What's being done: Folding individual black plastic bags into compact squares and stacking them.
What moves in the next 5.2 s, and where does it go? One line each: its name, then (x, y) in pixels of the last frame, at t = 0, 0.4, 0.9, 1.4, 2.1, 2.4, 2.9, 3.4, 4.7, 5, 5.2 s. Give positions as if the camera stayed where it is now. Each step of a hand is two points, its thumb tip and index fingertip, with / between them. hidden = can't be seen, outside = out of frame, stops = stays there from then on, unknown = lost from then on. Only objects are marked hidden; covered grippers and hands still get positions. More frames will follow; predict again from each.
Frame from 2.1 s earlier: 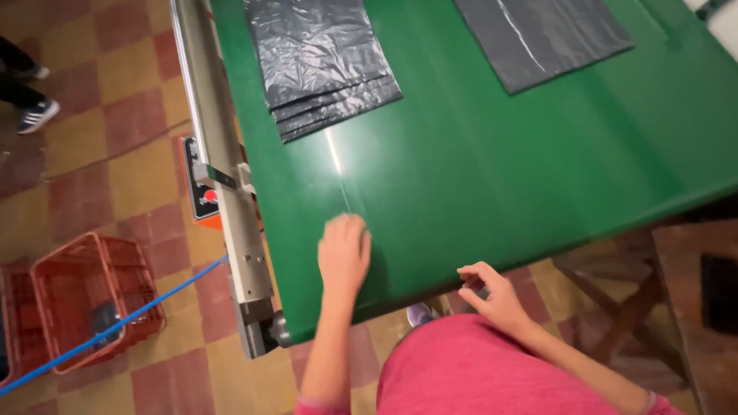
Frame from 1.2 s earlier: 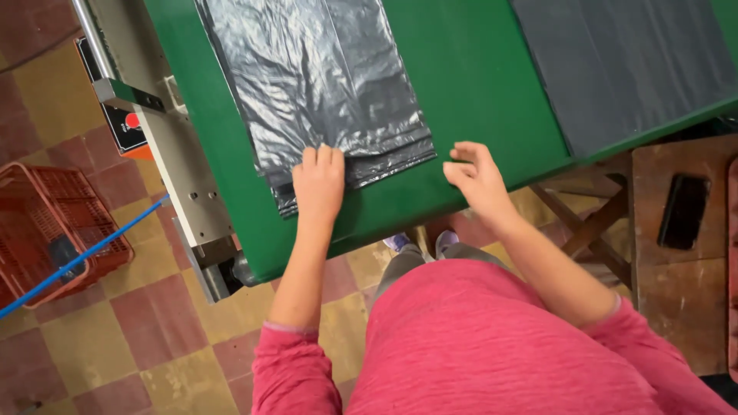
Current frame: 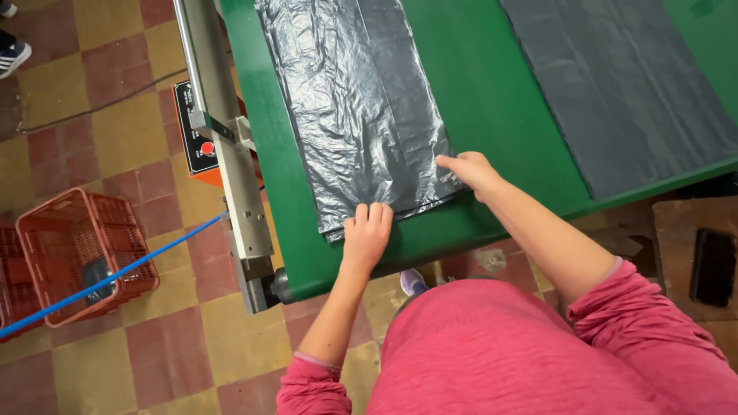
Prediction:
glossy black plastic bag: (357, 104) (355, 96) (386, 125) (373, 128) (368, 148) (383, 166) (376, 182) (390, 159) (347, 202) stops
matte black plastic bag: (617, 81) (617, 81) (617, 81) (617, 81) (617, 81) (617, 81) (617, 81) (617, 81) (543, 78) (538, 87) (544, 99)
left hand: (381, 216)/(380, 209) (400, 232)/(369, 192) (345, 167)/(339, 156) (300, 72)/(287, 54) (304, 123)/(286, 120) (377, 146)/(352, 113) (350, 219)/(342, 219) (366, 138)/(351, 148) (497, 30)/(482, 29) (512, 28)/(484, 23) (481, 63)/(504, 68)
right hand: (438, 158)/(447, 166) (427, 169)/(448, 141) (509, 104)/(477, 132) (376, 55)/(368, 20) (403, 129)/(402, 115) (349, 137)/(354, 103) (365, 236)/(345, 207) (422, 157)/(410, 161) outside (557, 3)/outside (596, 16)/(602, 3)

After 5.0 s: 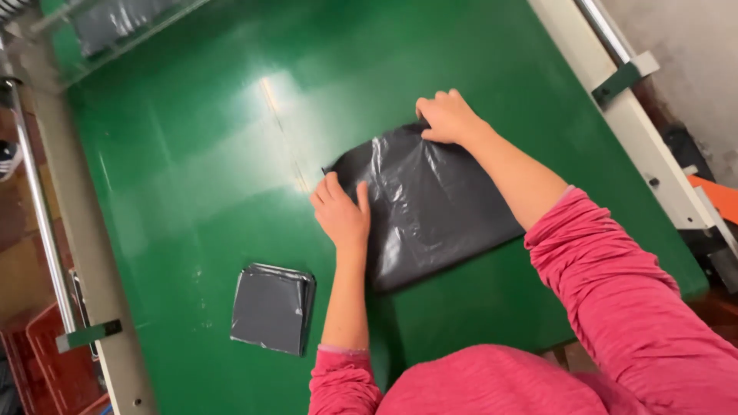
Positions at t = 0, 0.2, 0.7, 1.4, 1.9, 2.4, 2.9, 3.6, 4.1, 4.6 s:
matte black plastic bag: (429, 205) (431, 228) (441, 241) (461, 264) (322, 320) (296, 314) (423, 387) outside stops
glossy black plastic bag: hidden hidden hidden hidden hidden hidden hidden (184, 406) outside outside
left hand: (365, 184)/(339, 177) (341, 220)/(378, 206) (413, 320)/(383, 290) (409, 299)/(393, 291) (242, 401)/(226, 394) (255, 343)/(236, 343) outside outside outside outside
right hand: (425, 133)/(423, 119) (444, 176)/(443, 169) (507, 272)/(500, 268) (470, 337)/(462, 325) (295, 393)/(301, 348) (279, 363)/(283, 334) outside outside outside outside

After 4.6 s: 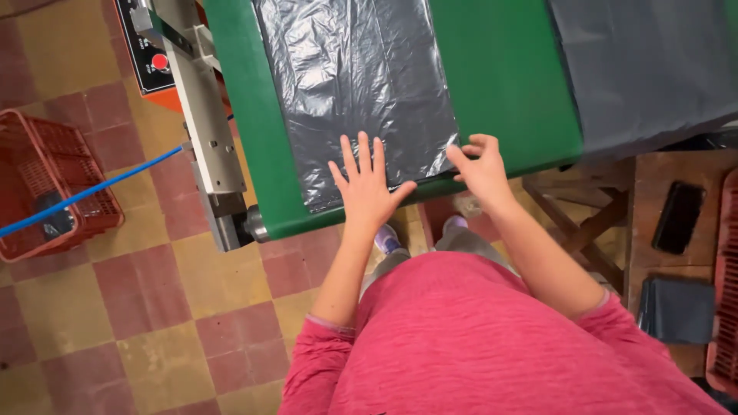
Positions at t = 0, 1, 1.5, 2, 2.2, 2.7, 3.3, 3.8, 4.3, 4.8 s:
glossy black plastic bag: (357, 92) outside outside (368, 18) (377, 35) (377, 32) (393, 38) (371, 80) stops
matte black plastic bag: (646, 69) (646, 69) (646, 69) (646, 69) (646, 69) (646, 69) (646, 69) (646, 69) (549, 36) (528, 10)
left hand: (414, 183)/(375, 138) (321, 102)/(321, 84) outside (260, 5)/(316, 4) (275, 24)/(305, 31) (326, 79)/(316, 50) outside/(356, 37) (498, 62)/(488, 10) (617, 104)/(636, 92) outside
right hand: (451, 147)/(474, 133) (488, 55)/(475, 33) outside outside (440, 30)/(435, 18) (438, 56)/(435, 48) (417, 51)/(408, 53) (541, 157)/(533, 153) (684, 107)/(703, 86) outside

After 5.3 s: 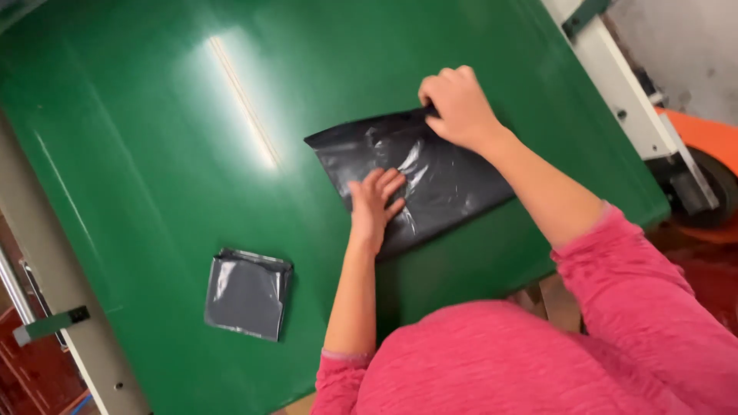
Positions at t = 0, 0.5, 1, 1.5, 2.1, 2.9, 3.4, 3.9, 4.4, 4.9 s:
matte black plastic bag: (415, 179) (434, 225) (452, 235) (451, 283) (257, 335) (266, 366) outside outside outside outside
glossy black plastic bag: hidden hidden hidden hidden hidden hidden hidden hidden (118, 343) (102, 338)
left hand: (361, 179)/(374, 165) (395, 289)/(370, 262) (406, 207)/(412, 231) (419, 295)/(400, 285) (213, 322)/(195, 322) (252, 344)/(231, 335) outside outside outside (183, 386)/(176, 374)
right hand: (429, 116)/(428, 103) (476, 260)/(463, 238) (474, 265)/(470, 255) (465, 292)/(469, 280) (278, 337)/(284, 310) (277, 357)/(296, 311) outside outside outside (262, 395)/(248, 364)

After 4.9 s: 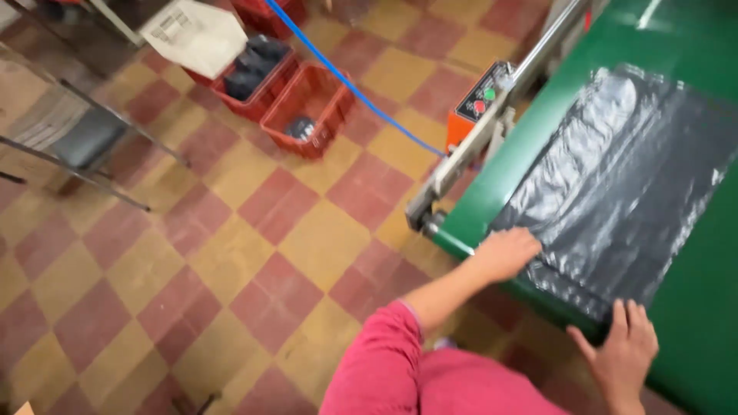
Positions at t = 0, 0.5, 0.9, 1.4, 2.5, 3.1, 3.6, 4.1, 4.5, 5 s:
glossy black plastic bag: (623, 190) (591, 243) (575, 243) (602, 227) (624, 237) (622, 243) (581, 263) (594, 249) (565, 247) (565, 247)
left hand: (519, 258)/(529, 247) (508, 262)/(524, 253) (489, 284)/(500, 279) (476, 294)/(488, 288) (603, 177)/(608, 204) (573, 234)/(582, 196) (604, 233)/(581, 247) (619, 218)/(601, 190) outside outside
right hand: (567, 327)/(615, 301) (565, 352)/(620, 328) (566, 351)/(588, 326) (594, 360)/(600, 357) (696, 205)/(706, 198) (678, 304)/(684, 291) (559, 293)/(566, 278) (632, 323)/(610, 309) outside outside

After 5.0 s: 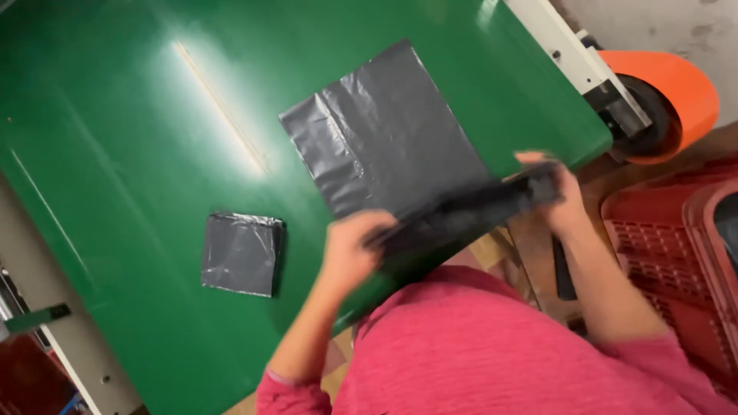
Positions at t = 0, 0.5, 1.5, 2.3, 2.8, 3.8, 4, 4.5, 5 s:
matte black plastic bag: (398, 156) (405, 135) (412, 219) (405, 227) (293, 321) (361, 348) outside (606, 385) outside
left hand: (378, 241)/(389, 222) (342, 134)/(333, 135) (386, 257)/(378, 254) (392, 210)/(378, 201) (314, 295)/(295, 269) (315, 290)/(306, 279) (481, 366)/(487, 352) (496, 413)/(499, 397) outside/(300, 401)
right hand: (524, 181)/(521, 159) (418, 87)/(411, 56) (408, 276)/(391, 248) (441, 229)/(437, 217) (360, 280)/(363, 247) (336, 289)/(361, 240) (487, 344)/(496, 317) (614, 393)/(649, 401) (361, 405)/(365, 374)

